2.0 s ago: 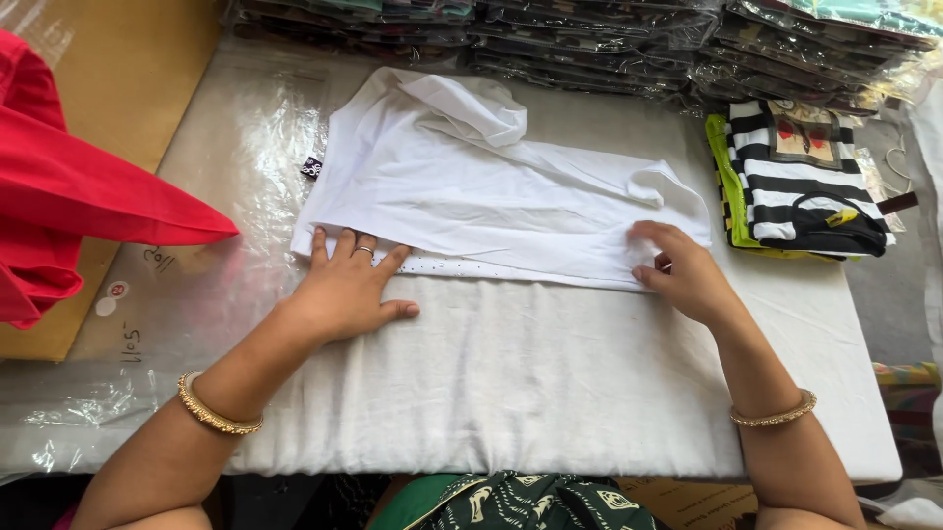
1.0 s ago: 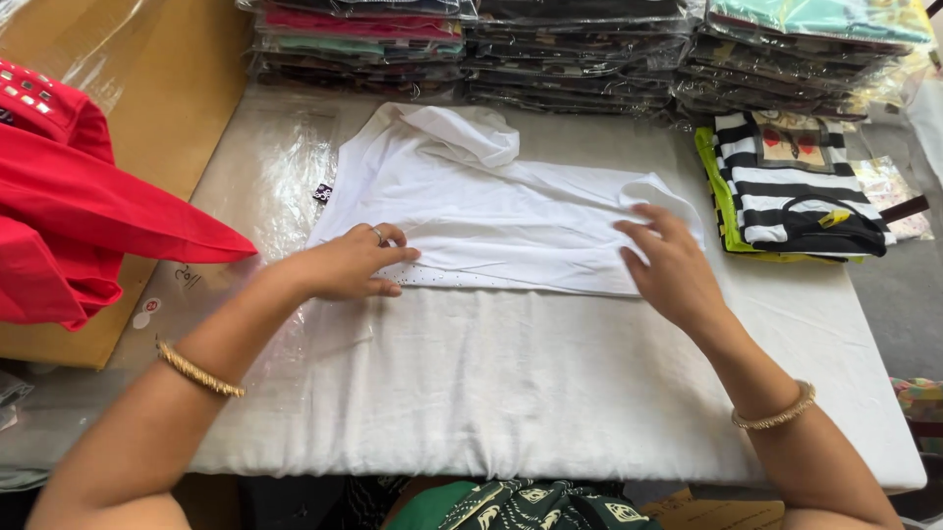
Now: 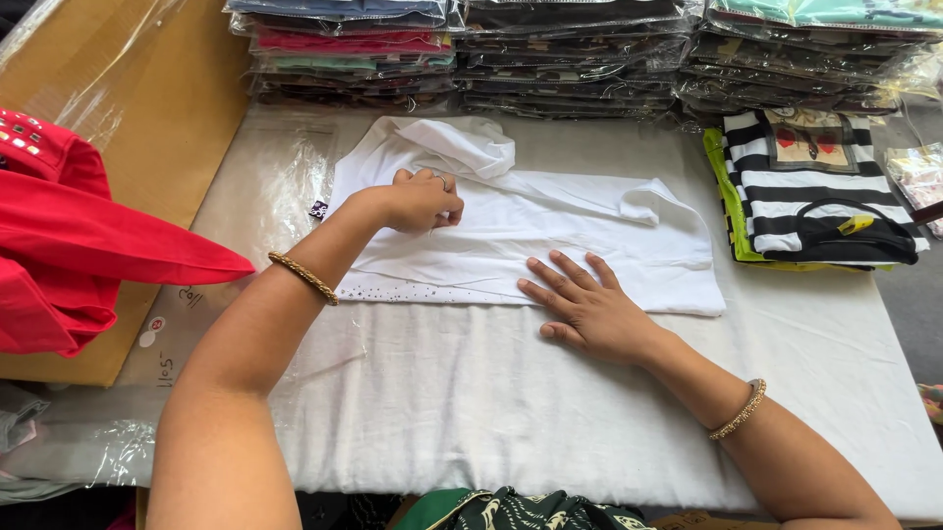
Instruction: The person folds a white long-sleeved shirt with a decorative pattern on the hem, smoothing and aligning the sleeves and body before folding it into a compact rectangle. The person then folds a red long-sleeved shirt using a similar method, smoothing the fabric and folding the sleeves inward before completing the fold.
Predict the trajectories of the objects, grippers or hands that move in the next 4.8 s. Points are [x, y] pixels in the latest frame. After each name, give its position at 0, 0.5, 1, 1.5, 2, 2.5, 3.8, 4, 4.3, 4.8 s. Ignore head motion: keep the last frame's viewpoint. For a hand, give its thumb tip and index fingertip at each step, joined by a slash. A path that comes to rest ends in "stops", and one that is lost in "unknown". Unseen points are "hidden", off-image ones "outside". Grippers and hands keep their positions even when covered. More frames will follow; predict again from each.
white long-sleeved shirt with sparkly studs: [516, 231] [499, 226] [481, 232] [489, 225] [491, 224] [485, 220] [468, 244] [474, 238] [491, 230] [472, 242]
left hand: [444, 228]/[448, 229] [489, 252]/[494, 229] [389, 270]/[366, 225] [381, 274]/[346, 226] [441, 120]/[442, 107] [376, 96]/[376, 86] [338, 282]/[327, 264] [323, 204]/[317, 212] [369, 138]/[362, 114] [338, 179]/[342, 129]
right hand: [539, 329]/[521, 283] [538, 328]/[518, 282] [535, 327]/[513, 279] [553, 309]/[541, 260] [624, 207]/[592, 199] [688, 161]/[681, 152] [676, 224]/[673, 214] [676, 225]/[667, 215] [674, 225]/[667, 215] [681, 212]/[686, 205]

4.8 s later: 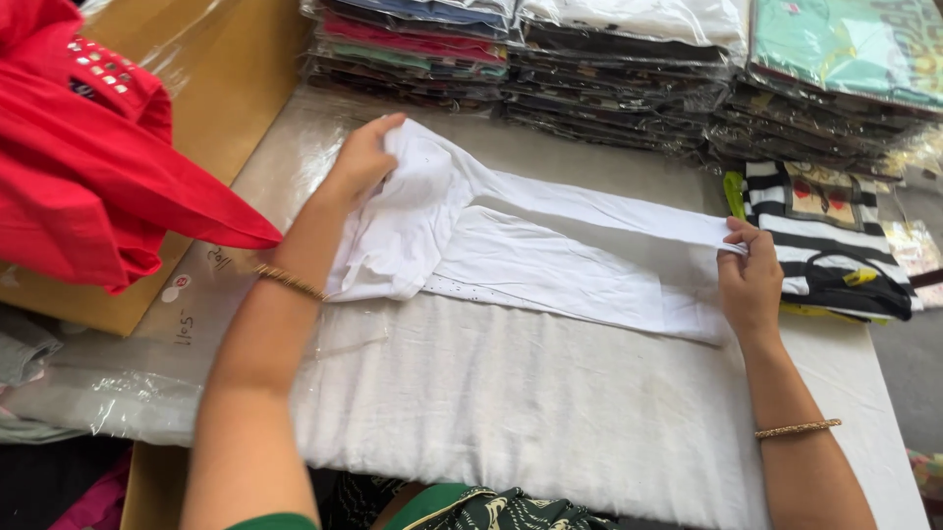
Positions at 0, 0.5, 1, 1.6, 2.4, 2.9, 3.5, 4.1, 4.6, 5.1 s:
left hand: [392, 167]/[403, 118] [367, 166]/[373, 141] [405, 141]/[394, 130] [383, 136]/[374, 120] [387, 161]/[393, 120] [393, 150]/[390, 134] [402, 157]/[405, 138] [402, 154]/[403, 133] [440, 185]/[426, 144] [434, 175]/[421, 142]
right hand: [728, 248]/[733, 241] [725, 264]/[711, 245] [699, 256]/[700, 240] [706, 255]/[708, 238] [704, 226]/[717, 208] [727, 211]/[731, 209] [679, 216]/[681, 213] [649, 214]/[651, 190] [645, 226]/[671, 198] [714, 220]/[709, 207]

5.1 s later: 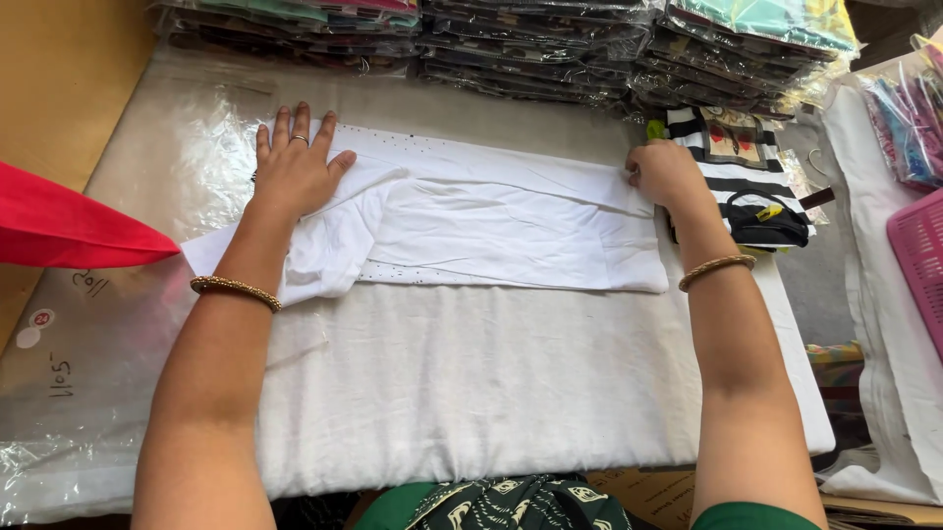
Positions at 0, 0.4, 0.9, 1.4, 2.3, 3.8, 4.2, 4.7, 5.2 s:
white long-sleeved shirt with sparkly studs: [457, 213] [454, 215] [440, 223] [444, 234] [442, 217] [464, 199] [464, 205] [436, 184] [418, 185]
left hand: [352, 150]/[330, 112] [351, 151]/[325, 113] [278, 94]/[277, 95] [314, 137]/[325, 126] [331, 163]/[328, 158] [351, 144]/[322, 104] [455, 167]/[462, 137] [636, 268]/[639, 259] [588, 278]/[584, 263]
right hand: [637, 171]/[630, 160] [636, 172]/[658, 159] [561, 185]/[578, 161] [245, 327]/[236, 312] [527, 158]/[532, 120] [590, 182]/[600, 156] [677, 181]/[670, 172] [620, 169]/[626, 149] [561, 152]/[563, 136]

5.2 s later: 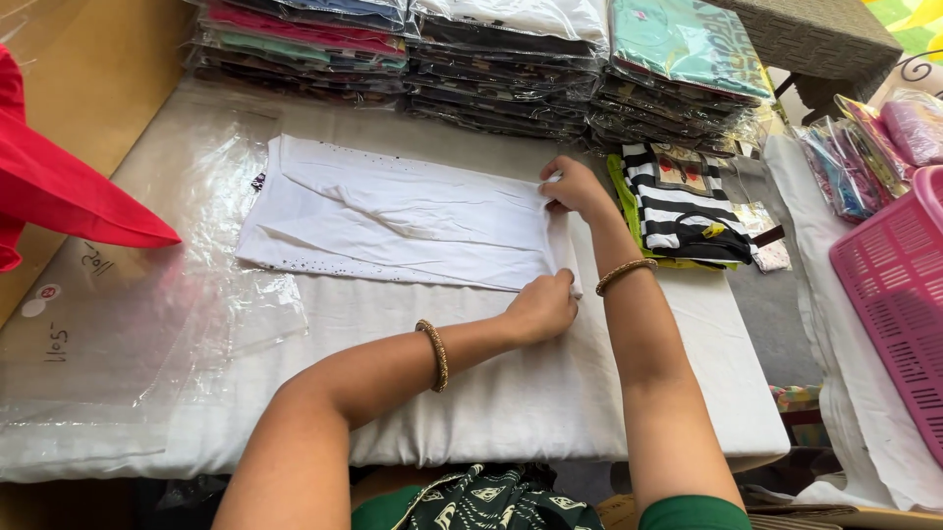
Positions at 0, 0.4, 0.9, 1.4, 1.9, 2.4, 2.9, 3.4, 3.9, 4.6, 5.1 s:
white long-sleeved shirt with sparkly studs: [413, 215] [410, 214] [400, 219] [348, 229] [341, 220] [435, 147] [511, 174] [500, 249] stops
left hand: [567, 299]/[564, 287] [572, 311]/[574, 304] [547, 259]/[535, 248] [274, 240]/[259, 232] [265, 255]/[249, 245] [326, 82]/[302, 66] [436, 173]/[440, 161] [461, 220]/[469, 197] [500, 226]/[491, 184] [440, 223]/[428, 206] [451, 249]/[441, 241]
right hand: [541, 191]/[543, 177] [580, 199]/[559, 192] [557, 192]/[550, 186] [306, 141]/[304, 135] [277, 151]/[276, 137] [560, 107]/[579, 79] [589, 217]/[597, 202] [602, 202]/[586, 183] [490, 223]/[492, 190] [570, 234]/[568, 225] [543, 261]/[548, 258]

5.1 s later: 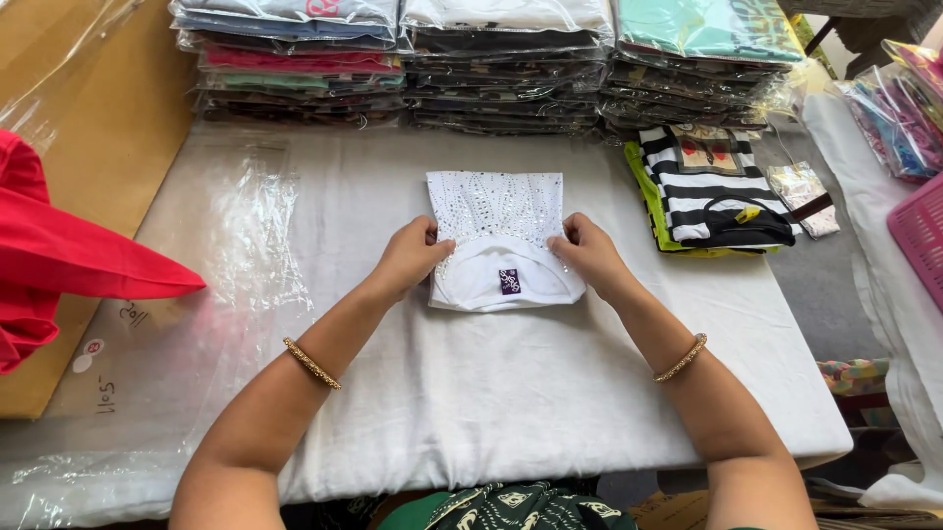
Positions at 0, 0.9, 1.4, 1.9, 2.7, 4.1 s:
white long-sleeved shirt with sparkly studs: [501, 241] [499, 242] [496, 235] [499, 232] [713, 168] [698, 163]
red long-sleeved shirt: [44, 250] [44, 250] [44, 250] [44, 250] [44, 250] outside
left hand: [453, 244]/[444, 237] [508, 212]/[495, 179] [471, 227]/[454, 196] [454, 242]/[432, 196] [676, 191]/[667, 149] outside
right hand: [549, 245]/[556, 241] [506, 214]/[506, 178] [528, 225]/[541, 191] [549, 236]/[553, 229] [769, 176]/[767, 152] [592, 144]/[582, 119]

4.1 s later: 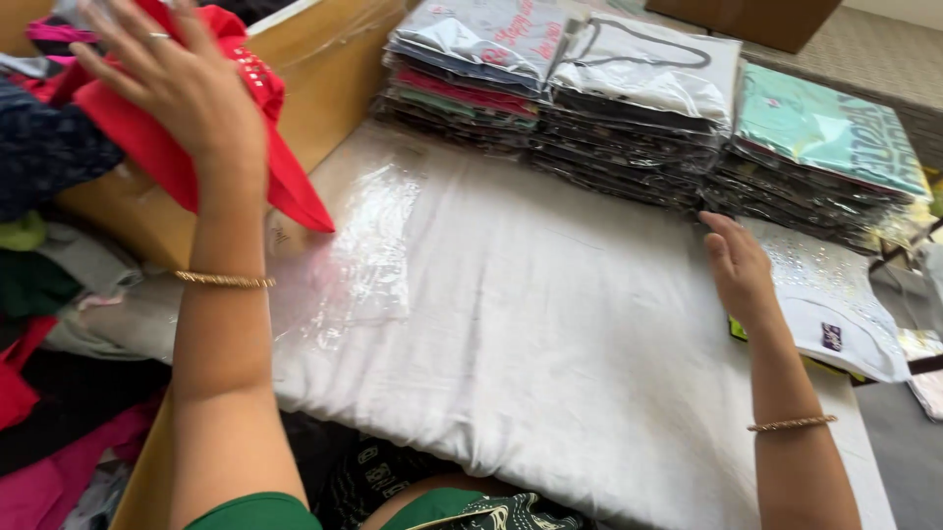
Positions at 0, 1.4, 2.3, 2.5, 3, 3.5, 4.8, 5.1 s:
red long-sleeved shirt: [184, 125] [513, 227] [530, 163] [484, 183] [513, 223] [551, 222] [522, 217] [525, 224]
left hand: [192, 37]/outside [493, 115]/[496, 116] [492, 152]/[468, 150] [444, 118]/[426, 115] [471, 130]/[456, 113] [469, 119]/[461, 93] [375, 250]/[408, 228] [380, 262]/[409, 240]
right hand: [712, 234]/[707, 212] [611, 261]/[630, 239] unknown

